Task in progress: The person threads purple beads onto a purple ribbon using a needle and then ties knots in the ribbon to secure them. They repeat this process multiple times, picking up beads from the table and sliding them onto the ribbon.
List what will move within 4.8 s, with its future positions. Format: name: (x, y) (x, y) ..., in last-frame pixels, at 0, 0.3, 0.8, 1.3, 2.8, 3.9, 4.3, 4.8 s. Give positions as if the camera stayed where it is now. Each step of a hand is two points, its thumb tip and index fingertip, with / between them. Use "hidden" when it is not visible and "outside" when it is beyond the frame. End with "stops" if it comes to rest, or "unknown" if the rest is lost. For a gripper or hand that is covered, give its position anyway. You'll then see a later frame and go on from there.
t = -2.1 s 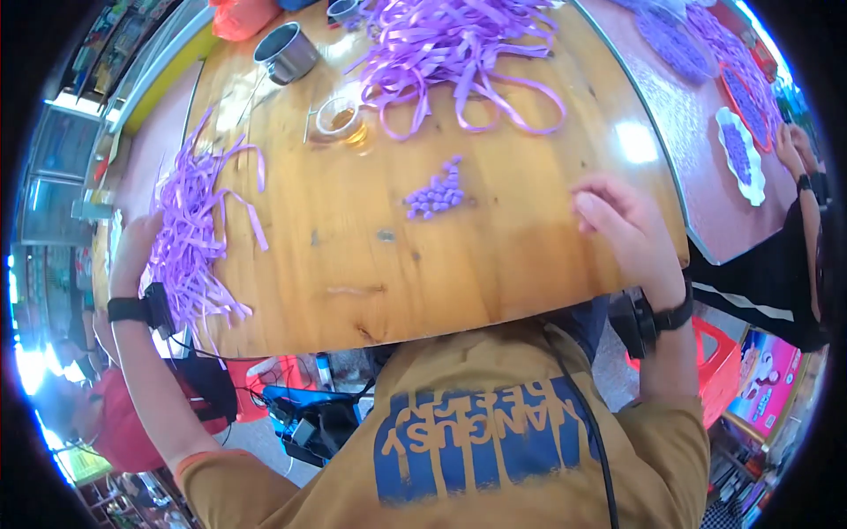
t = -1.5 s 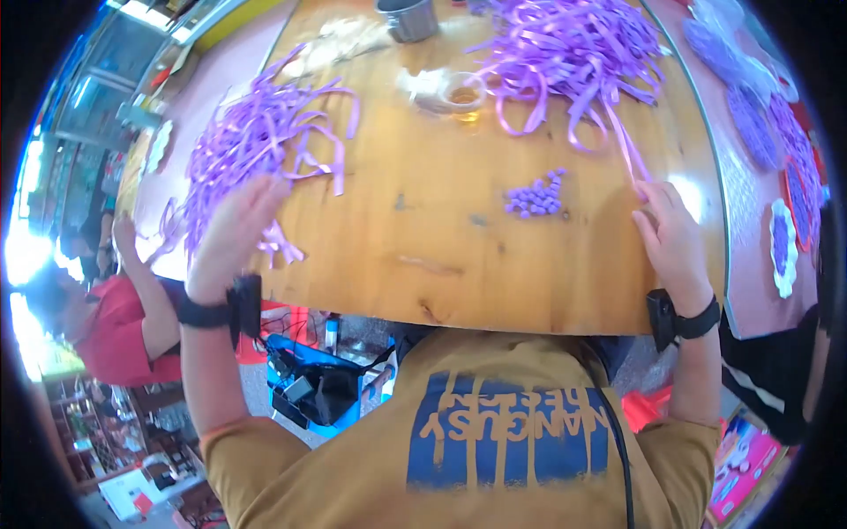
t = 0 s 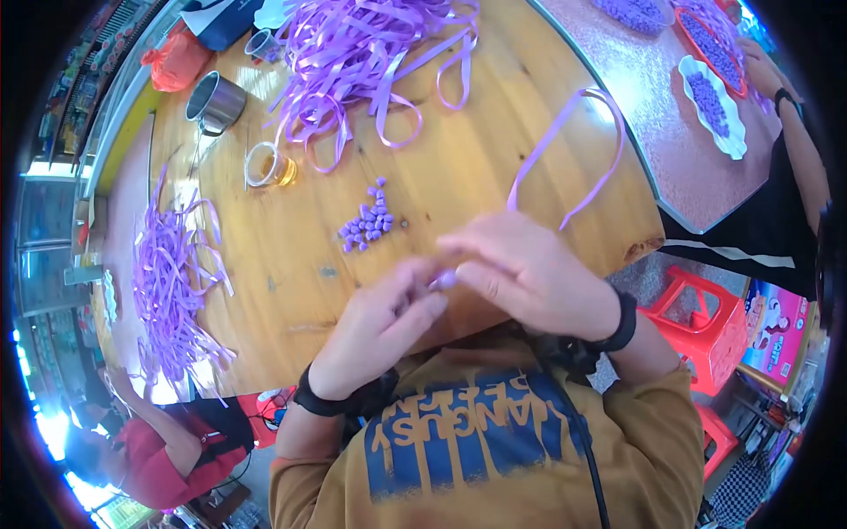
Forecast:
purple satin ribbon: (576, 103) (528, 145) stops
thin metal needle: hidden (373, 258) (368, 260) (360, 252) (417, 280) (486, 283) (451, 261) (454, 258)
small purple bead: hidden hidden hidden hidden (435, 249) (482, 285) (448, 269) (449, 263)
clear plastic bowl of purple beads: (633, 11) (633, 11) (633, 11) (633, 11) (633, 11) (633, 11) (633, 11) outside
left hand: (437, 302)/(436, 275) (370, 284)/(369, 271) (358, 280)/(367, 287) (353, 274)/(362, 285) (399, 305)/(409, 296) (455, 303)/(464, 289) (436, 275)/(441, 249) (441, 275)/(453, 252)
right hand: (469, 275)/(455, 242) (455, 212)/(443, 191) (413, 226)/(396, 216) (407, 219)/(384, 212) (449, 236)/(414, 237) (484, 299)/(470, 280) (660, 182)/(647, 166) (637, 12)/outside

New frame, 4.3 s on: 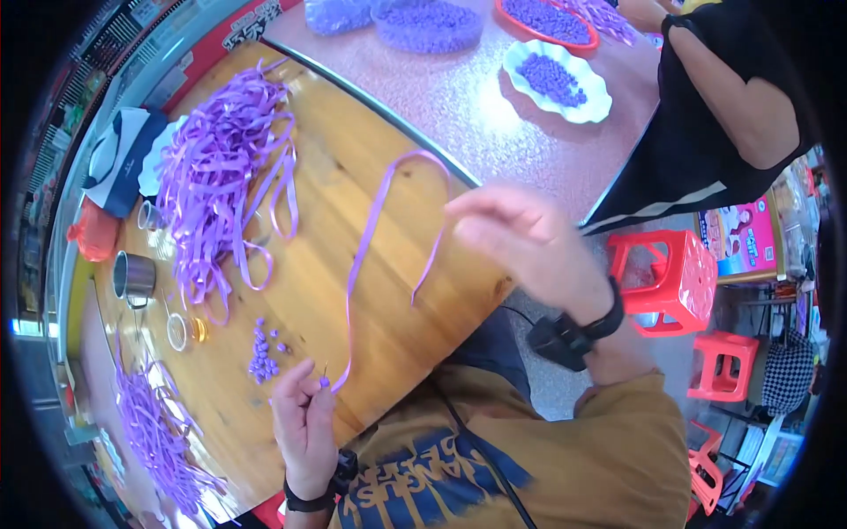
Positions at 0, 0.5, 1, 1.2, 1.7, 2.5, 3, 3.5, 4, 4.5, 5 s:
thin metal needle: (324, 376) (333, 368) (335, 347) (347, 347) (349, 348) (401, 317) (367, 392) (371, 405) (347, 420) (352, 421) (349, 429)
small purple bead: (324, 382) (331, 374) (331, 355) (343, 355) (345, 354) (385, 334) (355, 409) (348, 423) (342, 434) stops
small purple bead: hidden hidden hidden hidden hidden (407, 294) (375, 378) (372, 401) (346, 410) (343, 423) (348, 428)
clear plastic bowl of purple beads: (427, 26) (423, 21) (434, 61) (443, 80) (451, 89) stops
left hand: (317, 391)/(312, 369) (329, 385)/(331, 363) (327, 366)/(333, 345) (338, 364)/(345, 343) (341, 361)/(346, 342) (376, 345)/(384, 312) (349, 415)/(351, 393) (356, 437)/(351, 409) (338, 440)/(337, 418) (346, 438)/(352, 421) (346, 437)/(340, 421)
right hand: (468, 230)/(454, 217) (430, 40)/(435, 19) (447, 74)/(450, 71) (445, 87)/(450, 83) (464, 79)/(458, 71) (417, 277)/(386, 242) (378, 359)/(351, 329) (375, 394)/(363, 368) (349, 408)/(341, 380) (348, 417)/(340, 393) (353, 424)/(346, 412)

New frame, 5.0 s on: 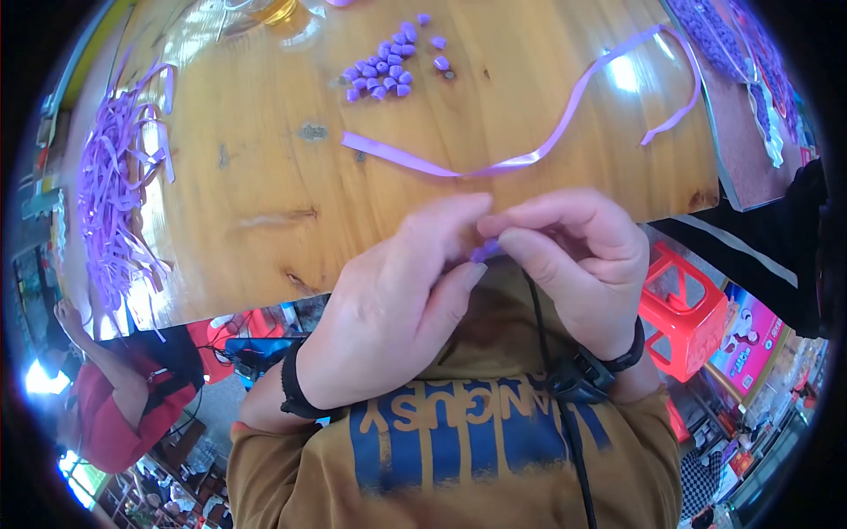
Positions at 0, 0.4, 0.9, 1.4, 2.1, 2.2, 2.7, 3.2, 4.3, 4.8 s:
purple satin ribbon: (572, 106) (578, 92) (594, 130) (589, 126) (594, 126) (595, 127) (594, 131) (596, 136) (596, 144) (580, 121)
thin metal needle: (487, 249) (377, 210) (334, 226) (430, 281) (447, 266) (448, 265) (436, 262) (444, 260) (452, 253) (421, 293)
small purple bead: (479, 254) (361, 242) (322, 255) (399, 298) (426, 276) (426, 276) (415, 273) (423, 270) (427, 267) (430, 291)
small purple bead: (492, 246) (367, 231) (327, 244) (407, 294) (434, 273) (434, 273) (423, 269) (429, 267) (442, 259) (446, 286)
left hand: (471, 260)/(479, 228) (352, 258)/(368, 207) (315, 266)/(324, 223) (392, 308)/(403, 280) (416, 281)/(462, 237) (416, 281)/(461, 237) (405, 285)/(443, 227) (408, 279)/(449, 236) (403, 278)/(401, 253) (401, 295)/(385, 298)
right hand: (510, 242)/(507, 217) (418, 184)/(396, 142) (465, 261)/(439, 226) (480, 252)/(476, 234) (488, 263)/(484, 245) (489, 260)/(482, 241) (482, 253)/(480, 244) (485, 253)/(484, 245) (478, 265)/(471, 258) (437, 325)/(428, 267)

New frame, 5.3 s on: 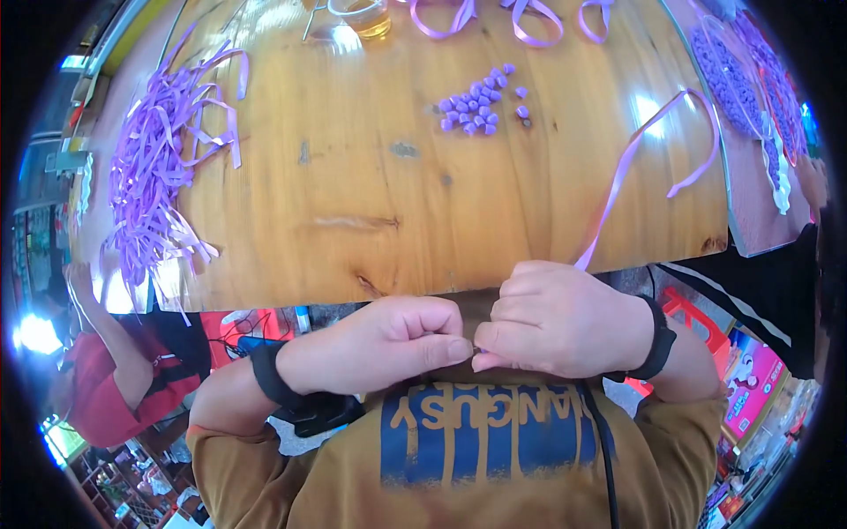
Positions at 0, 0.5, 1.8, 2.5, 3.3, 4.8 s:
purple satin ribbon: (619, 179) (522, 175) (307, 159) hidden hidden hidden
thin metal needle: (474, 349) (310, 239) hidden hidden (450, 237) (546, 259)
small purple bead: (523, 111) (523, 111) (523, 111) (523, 111) (523, 111) (585, 250)
left hand: (466, 344)/(444, 361) (296, 256)/(292, 259) (174, 200)/(189, 190) (247, 239)/(265, 223) (425, 249)/(428, 243) (510, 272)/(527, 260)
right hand: (490, 363)/(501, 346) (694, 155)/(664, 160) (548, 236)/(540, 164) (595, 85)/(583, 37) (558, 137)/(561, 106) (580, 271)/(597, 212)

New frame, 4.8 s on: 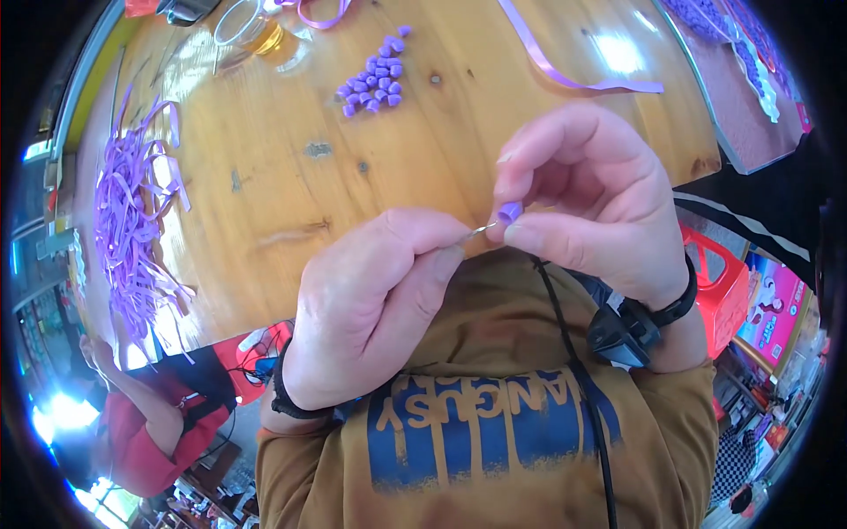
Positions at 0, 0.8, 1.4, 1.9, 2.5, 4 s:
thin metal needle: (479, 230) (502, 228) (435, 225) (431, 223) (541, 238) hidden
small purple bead: (510, 212) (490, 234) (428, 234) (425, 231) (523, 252) hidden
left hand: (439, 255)/(454, 237) (458, 253)/(466, 230) (421, 239)/(429, 215) (417, 237)/(425, 217) (491, 246)/(520, 219) (527, 281)/(572, 222)
right hand: (519, 237)/(519, 159) (508, 240)/(491, 172) outside/(705, 4) (678, 5)/(677, 2) (700, 149)/(662, 150) (563, 277)/(555, 242)

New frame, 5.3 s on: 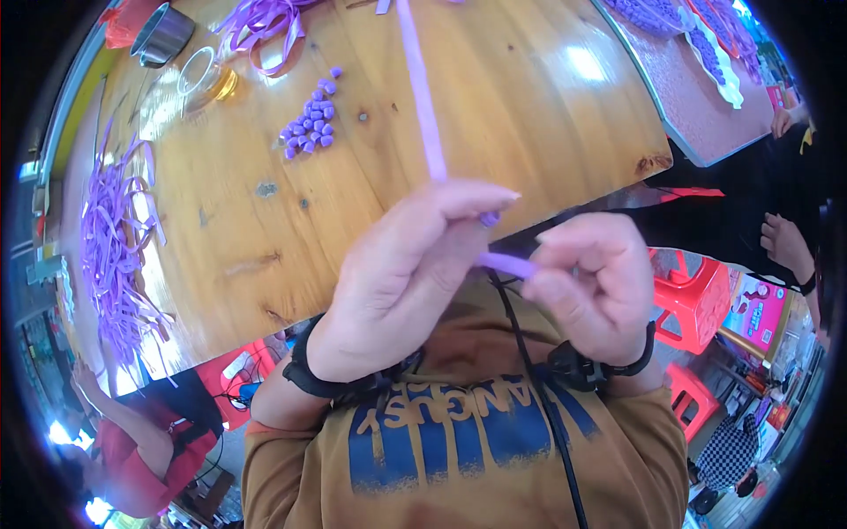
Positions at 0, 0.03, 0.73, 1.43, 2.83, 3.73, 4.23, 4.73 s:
purple satin ribbon: (426, 119) (420, 113) (444, 100) (504, 117) (507, 126) (530, 139) (510, 149) (487, 163)
thin metal needle: (503, 205) (500, 198) (508, 204) (512, 270) (492, 253) (493, 257) (482, 263) (453, 300)
small purple bead: (484, 220) (478, 216) (487, 221) (471, 278) (470, 264) (475, 265) (462, 270) (471, 294)
small purple bead: (492, 216) (486, 212) (495, 218) (485, 275) (475, 261) (484, 263) (473, 266) (481, 293)
left hand: (477, 243)/(505, 209) (475, 241)/(501, 207) (476, 231)/(495, 203) (476, 293)/(512, 246) (460, 281)/(494, 234) (465, 279)/(480, 241) (437, 279)/(443, 269) (422, 306)/(449, 294)
right hand: (533, 286)/(546, 238) (544, 277)/(559, 226) (644, 210)/(639, 146) (545, 263)/(576, 157) (522, 248)/(527, 234) (508, 258)/(511, 257) (498, 273)/(498, 264) (489, 302)/(467, 281)

